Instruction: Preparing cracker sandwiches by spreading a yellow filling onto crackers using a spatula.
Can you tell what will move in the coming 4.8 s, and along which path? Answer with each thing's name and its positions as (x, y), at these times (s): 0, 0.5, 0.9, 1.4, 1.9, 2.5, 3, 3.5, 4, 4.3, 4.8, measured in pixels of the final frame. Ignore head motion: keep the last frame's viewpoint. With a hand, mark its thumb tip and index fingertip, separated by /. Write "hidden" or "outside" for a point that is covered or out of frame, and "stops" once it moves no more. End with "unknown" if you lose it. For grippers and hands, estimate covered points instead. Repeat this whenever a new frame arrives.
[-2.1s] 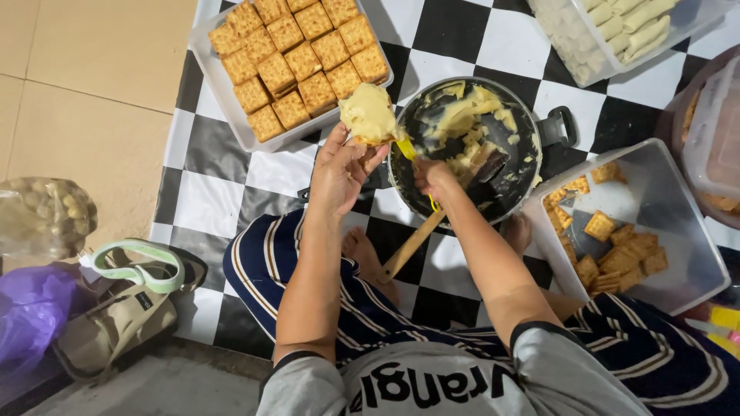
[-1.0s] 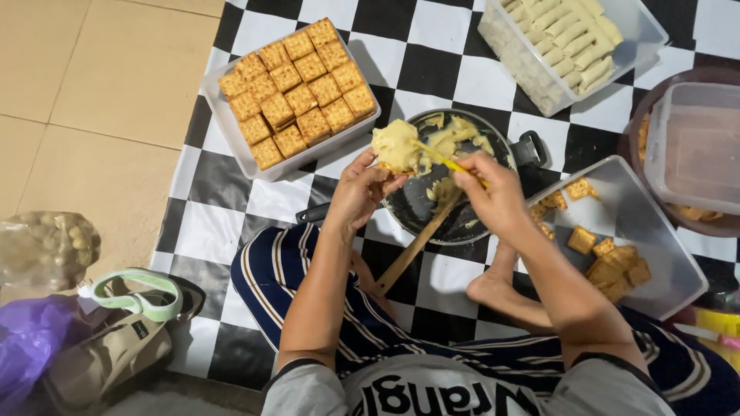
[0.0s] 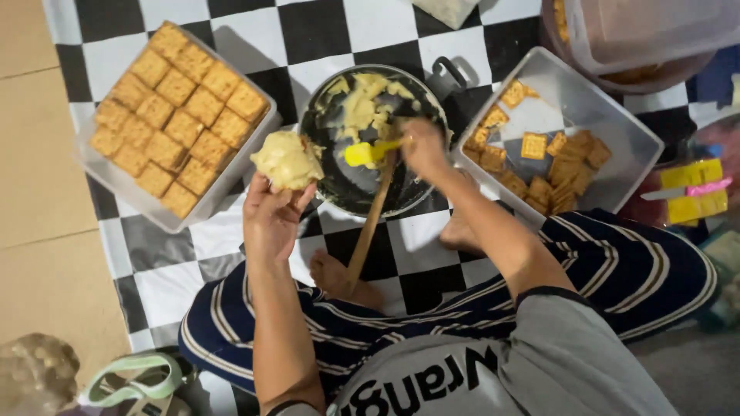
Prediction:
square cracker with yellow filling: (288, 162) (309, 164) (319, 159) (298, 172) (305, 176) (309, 178) (316, 178) (319, 179) (318, 179) (282, 169) (265, 168)
plain square cracker: (533, 146) (508, 107) (482, 68) (320, 182) (313, 196) (312, 207) (320, 207) (324, 203) (320, 204) (285, 192) (270, 180)
left hand: (284, 194)/(272, 157) (307, 193)/(292, 153) (318, 189)/(301, 147) (308, 189)/(302, 161) (326, 199)/(301, 168) (325, 206)/(305, 177) (332, 205)/(312, 178) (334, 203)/(315, 179) (334, 203)/(313, 179) (302, 186)/(292, 169) (289, 176)/(275, 173)
right hand: (405, 136)/(402, 128) (513, 150)/(546, 135) (499, 78)/(501, 64) (342, 163)/(352, 135) (336, 206)/(331, 164) (335, 213)/(336, 168) (326, 211)/(332, 173) (331, 206)/(335, 176) (331, 210)/(332, 177) (344, 134)/(334, 111) (400, 117)/(396, 111)

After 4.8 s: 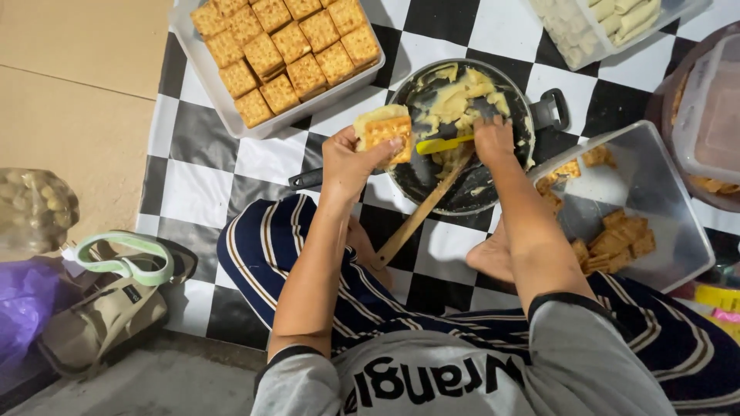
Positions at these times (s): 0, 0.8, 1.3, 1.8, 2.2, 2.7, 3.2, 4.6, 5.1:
yellow silicone spatula: (445, 143) (470, 136) (471, 138) (472, 165) (464, 159) (447, 158) (453, 156) (451, 154) (463, 144)
square cracker with yellow filling: (380, 125) (401, 139) (393, 130) (403, 132) (406, 133) (407, 147) (410, 151) (408, 153) (409, 146)
plain square cracker: (388, 139) (403, 146) (398, 141) (405, 140) (407, 141) (409, 152) (412, 157) (410, 159) (412, 153)
left hand: (401, 143)/(384, 134) (418, 148)/(396, 119) (415, 142)/(392, 130) (418, 150)/(398, 130) (420, 147)/(403, 127) (421, 154)/(410, 140) (425, 158)/(417, 143) (418, 162)/(414, 145) (422, 158)/(408, 140)
right hand: (483, 136)/(482, 128) (470, 163)/(472, 160) (479, 163)/(478, 146) (466, 185)/(493, 141) (465, 165)/(467, 177) (442, 161)/(465, 166) (451, 161)/(470, 169) (449, 157)/(465, 157) (459, 146)/(472, 157)

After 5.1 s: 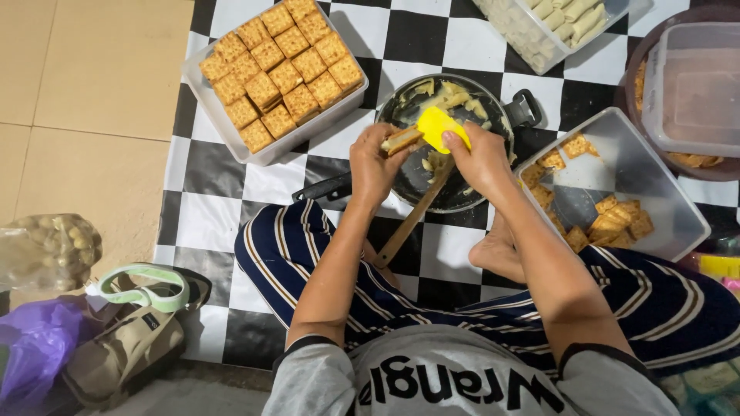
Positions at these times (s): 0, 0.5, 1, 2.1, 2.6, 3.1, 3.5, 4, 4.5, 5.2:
left hand: (413, 149)/(398, 133) (413, 156)/(400, 138) (414, 156)/(402, 142) (415, 158)/(403, 142) (413, 158)/(403, 143) (401, 143)/(380, 135) (413, 156)/(405, 139) (416, 156)/(409, 141) (422, 151)/(414, 138) (414, 160)/(407, 142)

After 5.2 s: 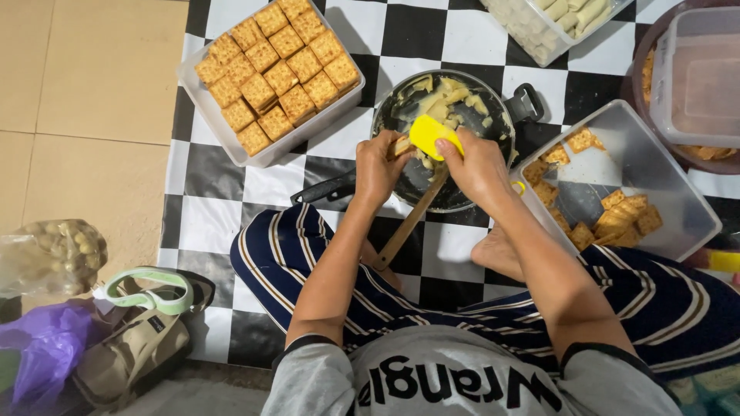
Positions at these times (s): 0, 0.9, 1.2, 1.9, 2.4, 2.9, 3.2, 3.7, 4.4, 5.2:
yellow silicone spatula: (439, 139) (439, 139) (449, 139) (440, 137) (437, 140) (444, 142) (433, 163) (450, 189) (423, 141) (436, 130)
square cracker with yellow filling: (401, 144) (401, 144) (404, 140) (401, 141) (401, 146) (393, 135) (389, 133) (397, 129) (386, 137) (391, 139)
plain square cracker: (404, 150) (403, 150) (406, 146) (403, 147) (403, 150) (394, 141) (390, 137) (399, 135) (388, 141) (393, 144)
wooden spatula: (420, 209) (420, 209) (420, 209) (420, 209) (420, 209) (420, 209) (420, 209) (441, 214) (469, 227) (469, 227)
left hand: (413, 159)/(405, 141) (415, 154)/(408, 139) (416, 151)/(405, 135) (412, 152)/(404, 138) (413, 155)/(406, 140) (406, 137)/(391, 128) (394, 128)/(384, 129) (411, 139)/(390, 127) (387, 149)/(379, 139) (399, 144)/(387, 137)
right hand: (438, 143)/(453, 153) (439, 142)/(451, 148) (449, 141)/(461, 150) (439, 138)/(454, 152) (435, 141)/(449, 145) (452, 142)/(456, 151) (443, 163)/(445, 170) (458, 185)/(468, 195) (426, 153)/(446, 153) (436, 135)/(450, 142)

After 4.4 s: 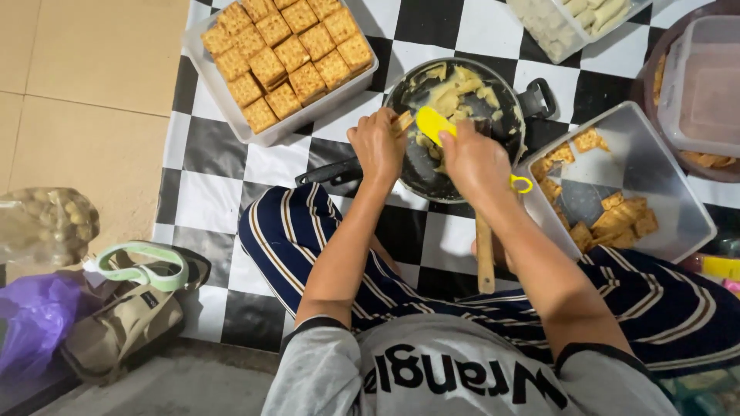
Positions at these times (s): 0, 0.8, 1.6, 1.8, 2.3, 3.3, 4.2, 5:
yellow silicone spatula: (441, 128) (455, 118) (464, 121) (474, 128) (468, 125) (466, 127) (441, 146) (443, 135)
square cracker with yellow filling: (401, 122) (409, 123) (418, 126) (406, 123) (415, 131) (415, 129) (413, 133) (409, 138)
plain square cracker: (404, 127) (411, 129) (420, 132) (408, 129) (414, 138) (416, 136) (410, 140) (410, 142)
left hand: (402, 135)/(395, 123) (415, 130)/(406, 122) (426, 135)/(416, 122) (417, 132)/(399, 121) (425, 147)/(408, 126) (428, 144)/(412, 123) stops
right hand: (444, 140)/(463, 142) (455, 123)/(468, 131) (462, 126)/(476, 128) (476, 131)/(487, 137) (469, 126)/(480, 138) (463, 134)/(486, 139) (445, 144)/(460, 153) (444, 140)/(455, 156)

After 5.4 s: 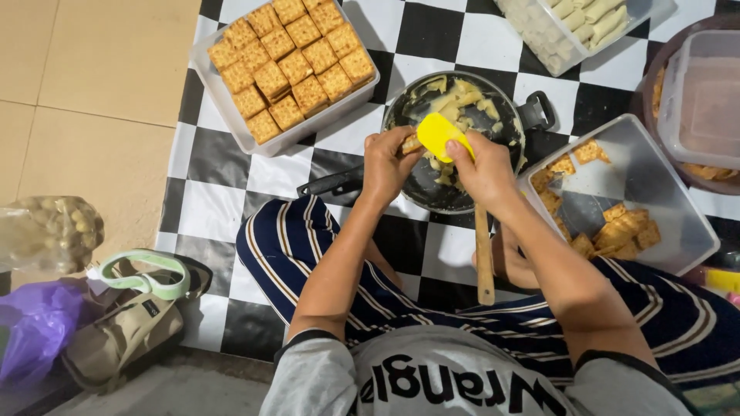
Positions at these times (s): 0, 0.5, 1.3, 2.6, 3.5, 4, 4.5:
yellow silicone spatula: (447, 139) (445, 140) (460, 132) (457, 125) (464, 125) (439, 140) (441, 141)
left hand: (424, 153)/(417, 134) (423, 154)/(416, 134) (422, 142)/(410, 127) (418, 142)/(410, 128) (425, 152)/(401, 132) (419, 151)/(409, 137) (419, 149)/(412, 134)
right hand: (452, 141)/(461, 160) (444, 145)/(457, 160) (467, 134)/(473, 143) (462, 127)/(473, 135) (470, 133)/(476, 147) (440, 143)/(454, 154) (443, 144)/(458, 152)

